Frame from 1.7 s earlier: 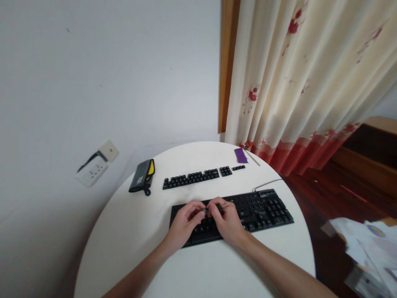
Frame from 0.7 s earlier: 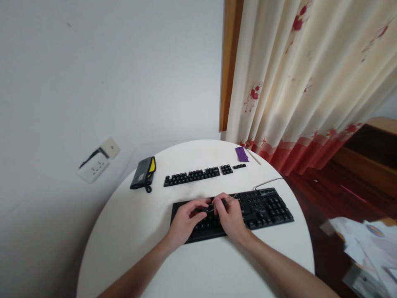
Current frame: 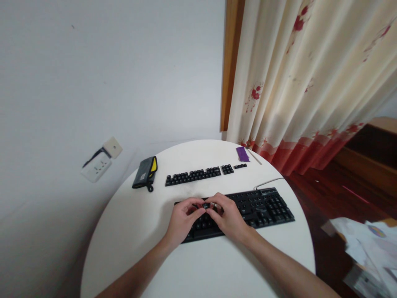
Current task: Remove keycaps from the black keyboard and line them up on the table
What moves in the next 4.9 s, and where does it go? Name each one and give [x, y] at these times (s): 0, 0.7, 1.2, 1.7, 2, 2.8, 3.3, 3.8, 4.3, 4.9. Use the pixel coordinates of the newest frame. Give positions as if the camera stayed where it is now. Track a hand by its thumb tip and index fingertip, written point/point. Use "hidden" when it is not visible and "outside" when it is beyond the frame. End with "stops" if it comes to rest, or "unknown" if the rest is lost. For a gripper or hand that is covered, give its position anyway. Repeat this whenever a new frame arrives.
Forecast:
wire keycap puller: [215, 205] [246, 171] [246, 170] [244, 167] [243, 168] [289, 187] [280, 195] [285, 191] [225, 201] [227, 211]
black keycap: [207, 205] [241, 175] [240, 172] [238, 170] stops
black keycap: hidden hidden hidden hidden hidden hidden hidden [272, 196] [210, 210] [212, 214]
left hand: [204, 208]/[204, 205] [198, 200]/[199, 211] [198, 201]/[200, 212] [199, 202]/[200, 213] [197, 204]/[199, 215] [200, 205]/[201, 217] [201, 205]/[203, 216] [202, 205]/[204, 216] [208, 214]/[212, 203] [211, 214]/[211, 213]
right hand: [207, 211]/[203, 207] [243, 177]/[242, 175] [242, 175]/[242, 174] [240, 173]/[240, 171] [240, 173]/[240, 172] [283, 183]/[278, 189] [274, 191]/[273, 197] [282, 183]/[279, 192] [219, 198]/[217, 207] [221, 208]/[216, 217]

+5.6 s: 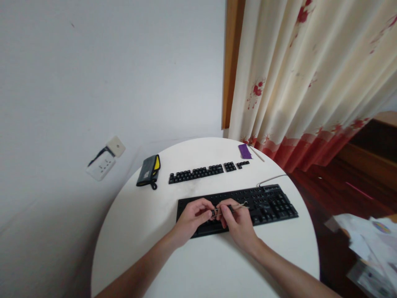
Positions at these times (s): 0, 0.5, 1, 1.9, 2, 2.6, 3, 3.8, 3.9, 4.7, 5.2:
wire keycap puller: [229, 209] [231, 206] [234, 204] [225, 211] [232, 200] [252, 166] [250, 166] [248, 164] [248, 164] [298, 185] [286, 191]
black keycap: [214, 213] [216, 210] [211, 206] [214, 209] [224, 198] [247, 169] [245, 167] stops
left hand: [214, 212]/[213, 211] [214, 209]/[215, 208] [212, 210]/[212, 206] [215, 215]/[211, 205] [213, 211]/[209, 202] [205, 199]/[208, 207] stops
right hand: [222, 205]/[217, 212] [224, 202]/[219, 209] [231, 197]/[226, 206] [217, 213]/[214, 210] [225, 201]/[223, 199] [249, 171]/[249, 168] [248, 170]/[249, 169] [247, 169]/[246, 167] [246, 169]/[245, 167] [292, 178]/[288, 189] [279, 186]/[280, 193]

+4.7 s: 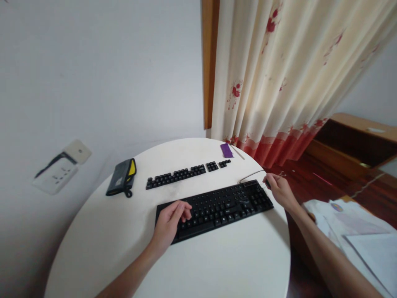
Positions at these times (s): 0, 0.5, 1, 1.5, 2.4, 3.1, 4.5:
wire keycap puller: [272, 180] [263, 186] [265, 182] [266, 182] [234, 189] [208, 206] [203, 206]
black keycap: hidden hidden hidden hidden [222, 197] [193, 214] [192, 208]
left hand: [186, 204]/[190, 211] [186, 204]/[190, 211] [186, 204]/[191, 211] [185, 205]/[191, 212] [194, 212]/[196, 207] [194, 214]/[195, 210] [190, 211]/[191, 206]
right hand: [267, 174]/[264, 184] [257, 182]/[258, 189] [262, 176]/[261, 187] [262, 176]/[261, 186] [230, 181]/[229, 192] [200, 204]/[199, 215] [198, 209]/[192, 207]

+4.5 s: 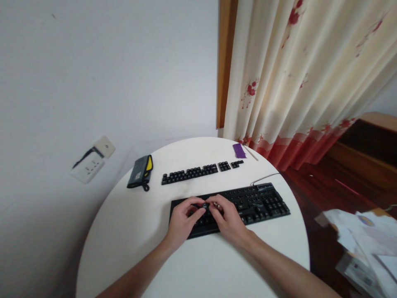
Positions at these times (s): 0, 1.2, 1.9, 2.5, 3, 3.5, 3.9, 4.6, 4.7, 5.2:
wire keycap puller: [216, 205] [219, 203] [247, 164] [247, 162] [248, 162] [287, 174] [282, 195] [281, 196] [281, 196] [263, 165]
black keycap: [206, 206] [208, 204] [242, 166] stops
long black keycap: hidden hidden hidden hidden hidden hidden [275, 196] [276, 196] [276, 195] [257, 163]
left hand: [203, 208]/[204, 204] [203, 206]/[204, 205] [194, 197]/[199, 206] [195, 196]/[200, 207] [194, 196]/[200, 207] [194, 198]/[200, 208] [197, 199]/[202, 208] stops
right hand: [211, 207]/[206, 205] [211, 207]/[210, 206] [244, 170]/[244, 167] [243, 168]/[243, 167] [244, 166]/[245, 165] [277, 174]/[275, 176] [276, 194]/[280, 202] [277, 194]/[280, 201] [277, 194]/[280, 201] [258, 164]/[258, 169]

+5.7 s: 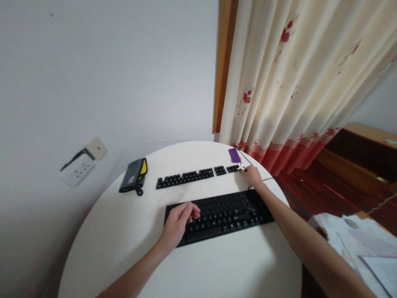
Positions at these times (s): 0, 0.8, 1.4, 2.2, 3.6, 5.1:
wire keycap puller: [244, 168] [243, 168] [243, 169] [228, 183] [205, 218] [192, 232]
left hand: [194, 204]/[200, 214] [195, 204]/[200, 214] [196, 206]/[200, 218] [169, 194]/[169, 196] [175, 218]/[174, 217] [176, 221]/[173, 223]
right hand: [242, 171]/[245, 174] [242, 173]/[243, 174] [242, 172]/[244, 173] [226, 176]/[218, 183] [198, 213]/[194, 218] [190, 220]/[189, 229]

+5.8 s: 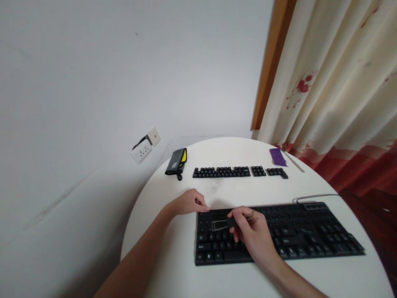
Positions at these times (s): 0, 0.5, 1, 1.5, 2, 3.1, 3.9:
wire keycap puller: [232, 222] [222, 231] [200, 228] [216, 228] [239, 206] [240, 208] [246, 203]
black keycap: hidden hidden hidden [210, 240] [220, 208] [223, 207] [216, 196]
left hand: [210, 211]/[203, 214] [210, 211]/[202, 215] [209, 211]/[205, 214] [209, 211]/[206, 214] [216, 209]/[223, 194] [226, 212]/[231, 186] [219, 199]/[221, 194]
right hand: [232, 209]/[229, 219] [217, 227]/[214, 237] [198, 229]/[198, 233] [211, 224]/[208, 233] [241, 196]/[237, 203] [245, 199]/[239, 203] [251, 194]/[244, 200]

